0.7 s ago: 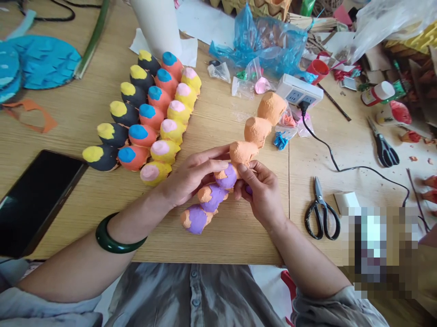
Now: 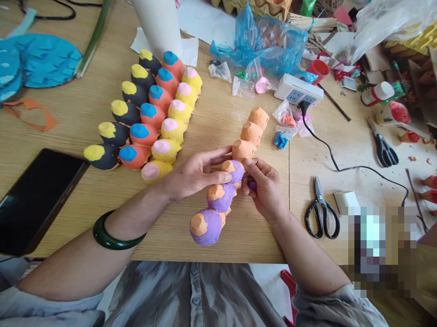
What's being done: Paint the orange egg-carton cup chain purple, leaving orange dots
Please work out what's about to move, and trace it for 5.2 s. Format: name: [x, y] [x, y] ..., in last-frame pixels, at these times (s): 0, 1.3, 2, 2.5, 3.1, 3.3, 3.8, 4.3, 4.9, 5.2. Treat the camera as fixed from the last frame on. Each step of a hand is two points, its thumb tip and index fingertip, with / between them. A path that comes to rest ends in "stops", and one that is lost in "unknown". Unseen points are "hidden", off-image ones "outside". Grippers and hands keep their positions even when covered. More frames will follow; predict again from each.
orange and purple egg-carton cup chain: [238, 163] [242, 160] [240, 160] [241, 158] [237, 160] [241, 159] [246, 156] [243, 156] [238, 154] [237, 156]
small lump of purple clay: [252, 185] [257, 182] [252, 180] [253, 178] [251, 176] [255, 175] [258, 175] [255, 176] [251, 176] [251, 177]
left hand: [238, 176]/[247, 150] [239, 181]/[246, 144] [238, 183]/[249, 162] [245, 175]/[245, 164] [237, 178]/[244, 177] [239, 179]/[243, 170] [242, 173]/[239, 169] [242, 175]/[239, 175] [243, 174]/[239, 174] [241, 179]/[237, 177]
right hand: [242, 152]/[246, 172] [248, 151]/[253, 169] [245, 152]/[249, 168] [246, 151]/[251, 166] [242, 151]/[249, 168] [247, 149]/[254, 167] [254, 150]/[255, 163] [250, 150]/[252, 166] [244, 159]/[242, 156] [244, 160]/[242, 158]

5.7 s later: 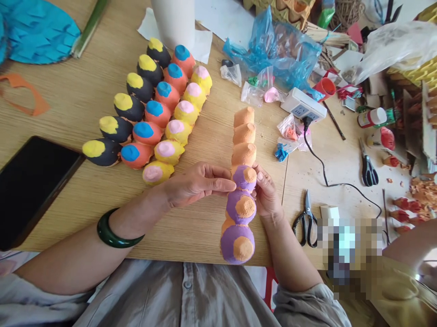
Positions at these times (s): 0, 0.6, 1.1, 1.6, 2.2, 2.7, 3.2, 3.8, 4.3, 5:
orange and purple egg-carton cup chain: [244, 167] [253, 173] [244, 175] [235, 177] [240, 177] [237, 180] [242, 181] [244, 178] [231, 163] [234, 161]
left hand: [244, 190]/[240, 192] [244, 197]/[241, 206] [239, 178]/[236, 202] [241, 187]/[228, 198] [239, 187]/[230, 195] [244, 185]/[223, 197] [244, 185]/[238, 203] [246, 189]/[241, 200] [231, 159]/[227, 174] [240, 164]/[237, 172]
right hand: [254, 171]/[245, 170] [257, 186]/[253, 169] [247, 193]/[248, 177] [237, 194]/[235, 179] [242, 183]/[242, 182] [238, 186]/[242, 186] [246, 182]/[243, 179] [248, 174]/[246, 173] [268, 162]/[272, 156] [257, 165]/[257, 162]

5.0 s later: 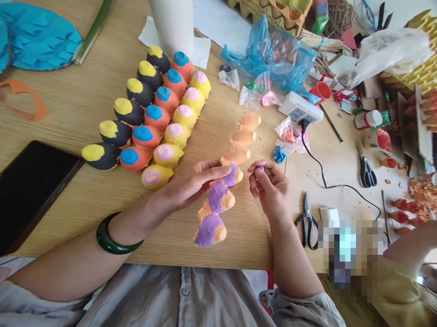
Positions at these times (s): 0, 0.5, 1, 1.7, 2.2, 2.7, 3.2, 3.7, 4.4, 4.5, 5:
orange and purple egg-carton cup chain: [232, 163] [239, 164] [234, 168] [236, 175] stops
small lump of purple clay: [261, 169] [264, 169] [258, 176] [250, 180] [244, 185] [240, 189] [238, 189] [236, 184] [242, 190] [246, 187] [261, 176]
left hand: [237, 166]/[235, 175] [240, 179]/[238, 172] [235, 176]/[233, 170] [228, 178]/[234, 174] [238, 184]/[244, 180] [238, 183]/[245, 181] [238, 181]/[239, 183] [238, 184]/[245, 173] [237, 185]/[240, 188] [237, 183]/[239, 186] [225, 158]/[226, 162]
right hand: [256, 167]/[256, 165] [267, 164]/[259, 164] [261, 167]/[250, 176] [251, 175]/[242, 176] [248, 176]/[237, 192] [242, 180]/[234, 195] [241, 182]/[233, 194] [240, 182]/[233, 194] [241, 182]/[234, 198] [240, 184]/[234, 197] [256, 178]/[255, 174]

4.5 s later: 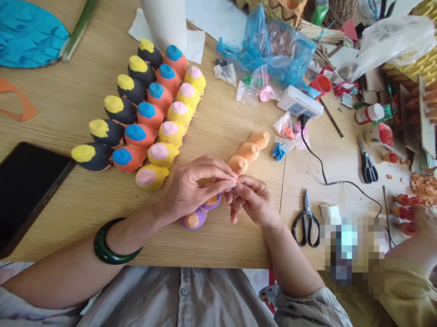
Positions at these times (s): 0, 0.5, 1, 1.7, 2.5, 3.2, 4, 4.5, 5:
orange and purple egg-carton cup chain: [231, 173] [231, 173] [231, 173] [241, 169] [246, 171] [245, 173] [243, 175] [242, 182] [243, 178]
small lump of purple clay: [243, 186] [259, 174] [257, 179] [254, 186] hidden hidden hidden hidden hidden
left hand: [234, 182]/[236, 185] [222, 155]/[223, 160] [221, 170]/[227, 164] [227, 177]/[235, 167] [221, 178]/[248, 171] [228, 179]/[240, 179] [238, 171]/[235, 188] [239, 186]/[231, 202] unknown
right hand: [236, 183]/[231, 196] [254, 176]/[253, 172] [248, 163]/[253, 167] [246, 176]/[244, 175] [246, 176]/[247, 176] [244, 179]/[245, 178] [243, 180]/[245, 181] [241, 185]/[241, 185] [243, 180]/[242, 180]

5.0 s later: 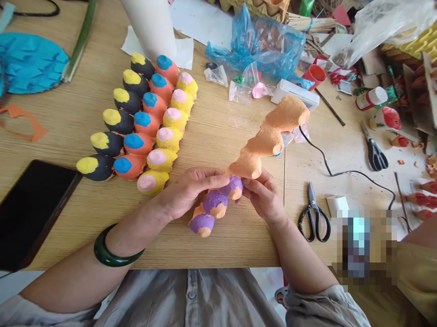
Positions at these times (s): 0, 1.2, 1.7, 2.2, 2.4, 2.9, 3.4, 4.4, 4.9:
orange and purple egg-carton cup chain: [240, 175] [234, 180] [235, 174] [237, 171] [239, 168] [238, 167] [230, 161] [223, 161] [223, 164]
small lump of purple clay: hidden hidden [245, 182] hidden hidden hidden [250, 171] [244, 176] [244, 175]
right hand: [241, 178]/[240, 178] [234, 183]/[235, 184] [244, 172]/[239, 180] [241, 170]/[237, 174] [244, 167]/[243, 175] [239, 164]/[239, 173] [240, 171]/[240, 162] [237, 173]/[232, 173] [246, 168]/[235, 166]

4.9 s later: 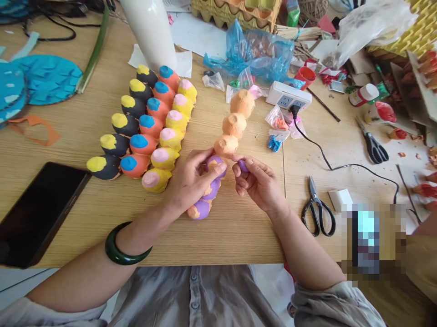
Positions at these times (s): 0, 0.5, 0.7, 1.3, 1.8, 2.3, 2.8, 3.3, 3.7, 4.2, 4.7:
orange and purple egg-carton cup chain: [222, 157] [223, 160] [223, 160] [223, 160] [223, 160] [223, 160] [223, 160] [223, 160] [222, 157] [230, 159] [235, 157]
small lump of purple clay: [243, 166] [240, 172] [238, 178] [237, 176] [237, 177] [237, 178] [243, 177] [247, 176] [246, 174] [245, 178] [246, 178]
right hand: [244, 158]/[234, 159] [240, 163]/[227, 152] [238, 164]/[220, 159] [238, 163]/[233, 178] [237, 165]/[231, 183] [236, 165]/[232, 185] [235, 165]/[232, 180] [237, 164]/[237, 166] [236, 163]/[237, 162] [234, 164]/[237, 173] [236, 161]/[241, 171]

